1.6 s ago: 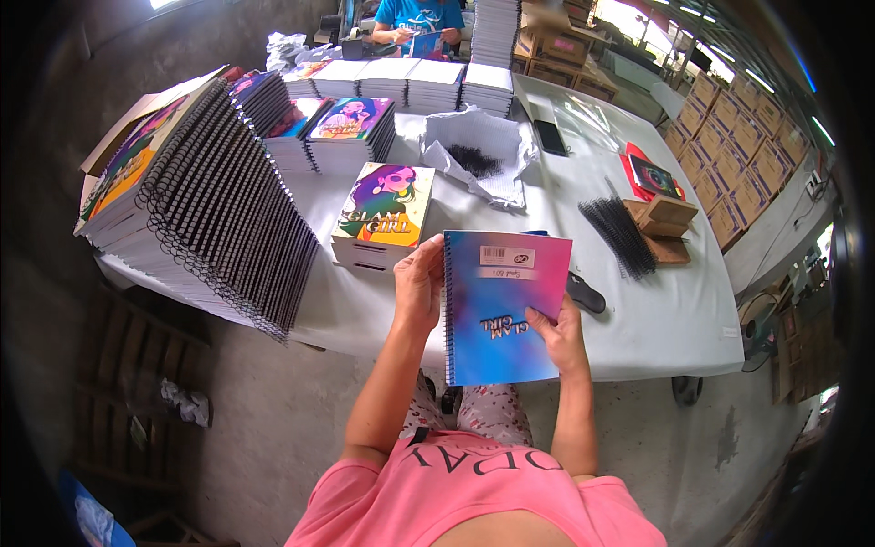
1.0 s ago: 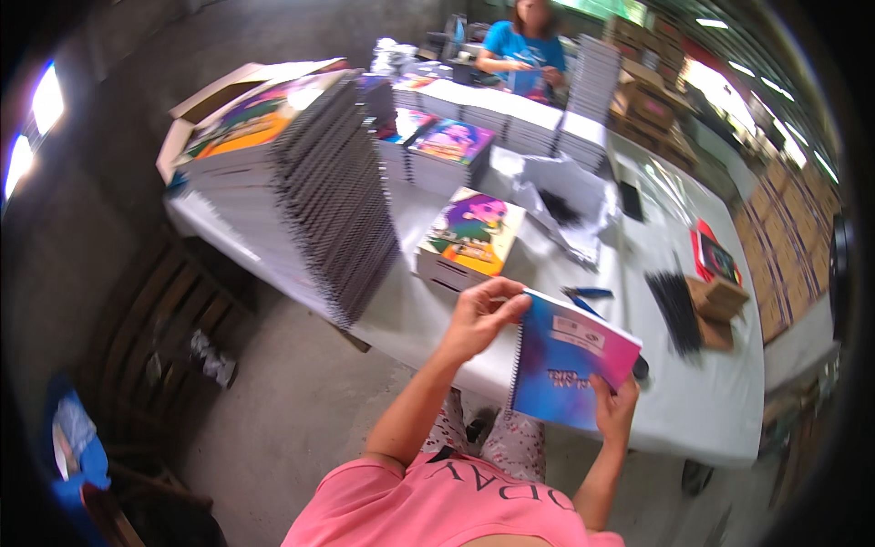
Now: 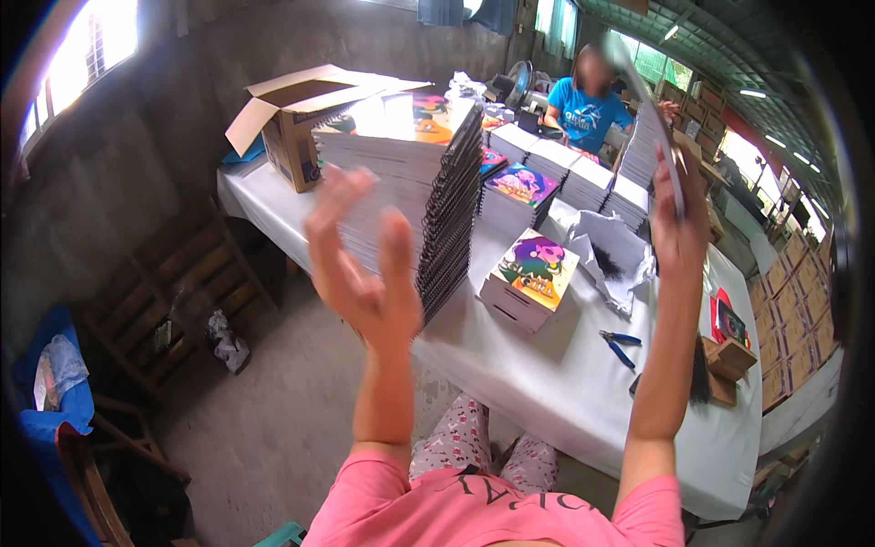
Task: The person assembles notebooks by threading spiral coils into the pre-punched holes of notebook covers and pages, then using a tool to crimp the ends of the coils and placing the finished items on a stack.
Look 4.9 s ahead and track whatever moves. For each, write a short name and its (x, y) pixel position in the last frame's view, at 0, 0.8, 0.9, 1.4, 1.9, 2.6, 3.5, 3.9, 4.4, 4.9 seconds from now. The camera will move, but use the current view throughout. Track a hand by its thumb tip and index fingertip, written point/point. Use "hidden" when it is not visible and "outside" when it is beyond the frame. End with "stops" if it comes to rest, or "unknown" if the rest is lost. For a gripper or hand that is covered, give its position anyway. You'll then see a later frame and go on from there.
spiral notebook with blue-pink back cover: (656, 126) (395, 111) (393, 110) (393, 110) (393, 110) (393, 110) (393, 110) (393, 110) (393, 110) hidden
Glam Girl notebook with yellow cover: (536, 268) (536, 268) (536, 268) (536, 268) (536, 268) (536, 268) (582, 280) (616, 324) (597, 363) (589, 346)
left hand: (398, 212)/(358, 183) (302, 101)/(316, 111) (290, 105)/(315, 109) (296, 109)/(328, 111) (290, 128)/(317, 114) (554, 321)/(553, 277) (536, 290)/(514, 267) (561, 308)/(567, 301) (572, 378)/(571, 364) (589, 377)/(572, 369)
right hand: (663, 172)/(670, 142) (458, 61)/(468, 75) (463, 60)/(463, 76) (460, 93)/(452, 94) (452, 98)/(448, 93) (573, 269)/(577, 276) (584, 300)/(593, 296) (642, 355)/(658, 326) (684, 347)/(683, 342) (690, 349)/(689, 329)

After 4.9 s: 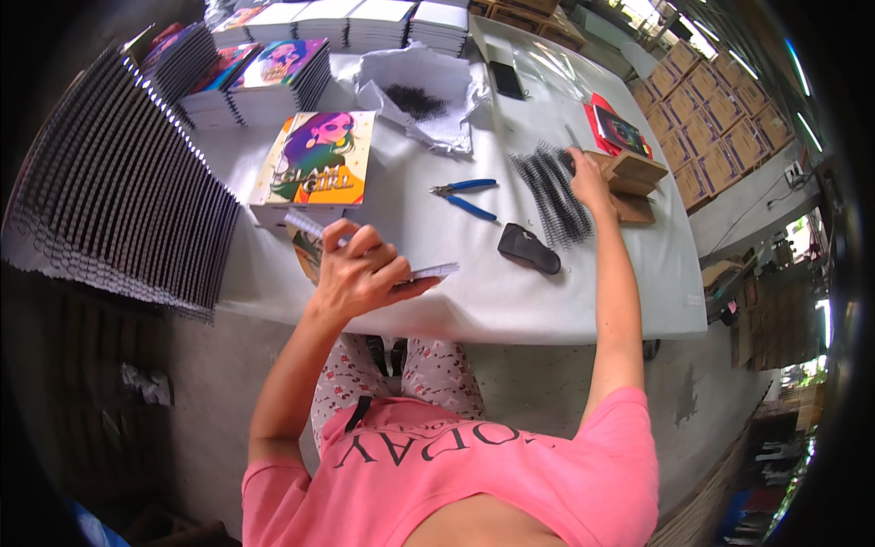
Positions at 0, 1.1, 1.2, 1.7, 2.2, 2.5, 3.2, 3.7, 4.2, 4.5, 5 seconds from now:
Glam Girl notebook with yellow cover: (372, 263) (340, 273) (339, 274) (332, 269) (338, 277) (360, 283) (323, 270) (277, 319) (240, 327) (262, 321) (307, 310)
black spiral coil: hidden (486, 273) (485, 274) (494, 269) (473, 293) (485, 312) (489, 310) (478, 285) (448, 282) (438, 272) (428, 258)
black rubber pad tool: (528, 249) (528, 249) (528, 249) (528, 249) (528, 249) (524, 243) (435, 280) (479, 242) (404, 242) (414, 222) (410, 222)
left hand: (428, 272)/(392, 275) (452, 281)/(404, 263) (451, 283)/(406, 264) (458, 275)/(410, 241) (438, 287)/(396, 253) (437, 299)/(394, 267) (437, 299)/(391, 245) (408, 276)/(356, 245) (405, 271)/(333, 222) (405, 270)/(324, 226) (382, 251)/(334, 227)
right hand: (580, 175)/(571, 151) (470, 287)/(465, 270) (470, 289)/(464, 273) (475, 273)/(468, 253) (480, 290)/(463, 271) (538, 260)/(529, 246) (473, 290)/(462, 275) (448, 244)/(438, 239) (433, 253)/(423, 240) (411, 239)/(390, 219) (436, 234)/(434, 208)

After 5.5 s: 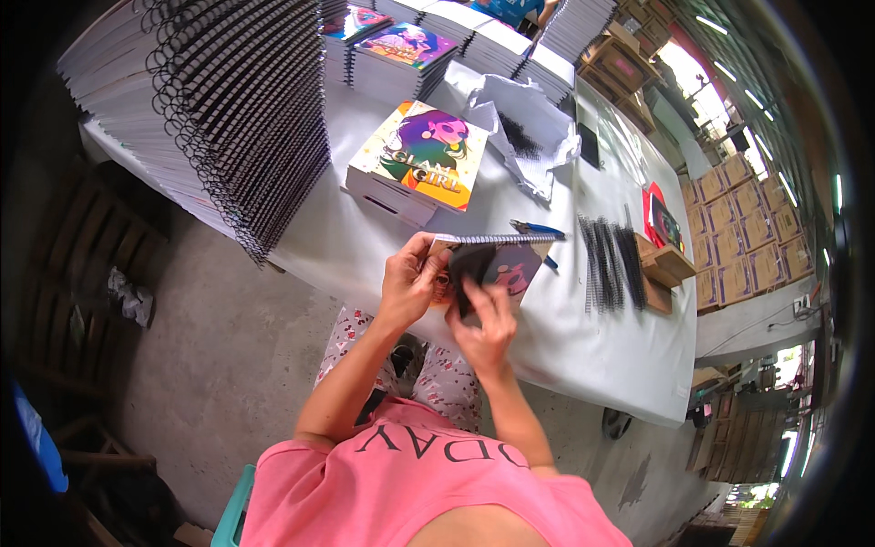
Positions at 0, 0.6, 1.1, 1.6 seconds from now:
Glam Girl notebook with yellow cover: (492, 271) (489, 274) (496, 302) (496, 297)
black spiral coil: (503, 239) (512, 264) (517, 297) (533, 304)
black rubber pad tool: (472, 276) (442, 324) (557, 222) (538, 253)
left hand: (447, 251)/(449, 246) (439, 247)/(432, 226) (455, 260)/(446, 229) (465, 254)/(453, 233)
right hand: (460, 300)/(468, 274) (458, 346)/(449, 331) (558, 250)/(552, 217) (525, 261)/(527, 245)

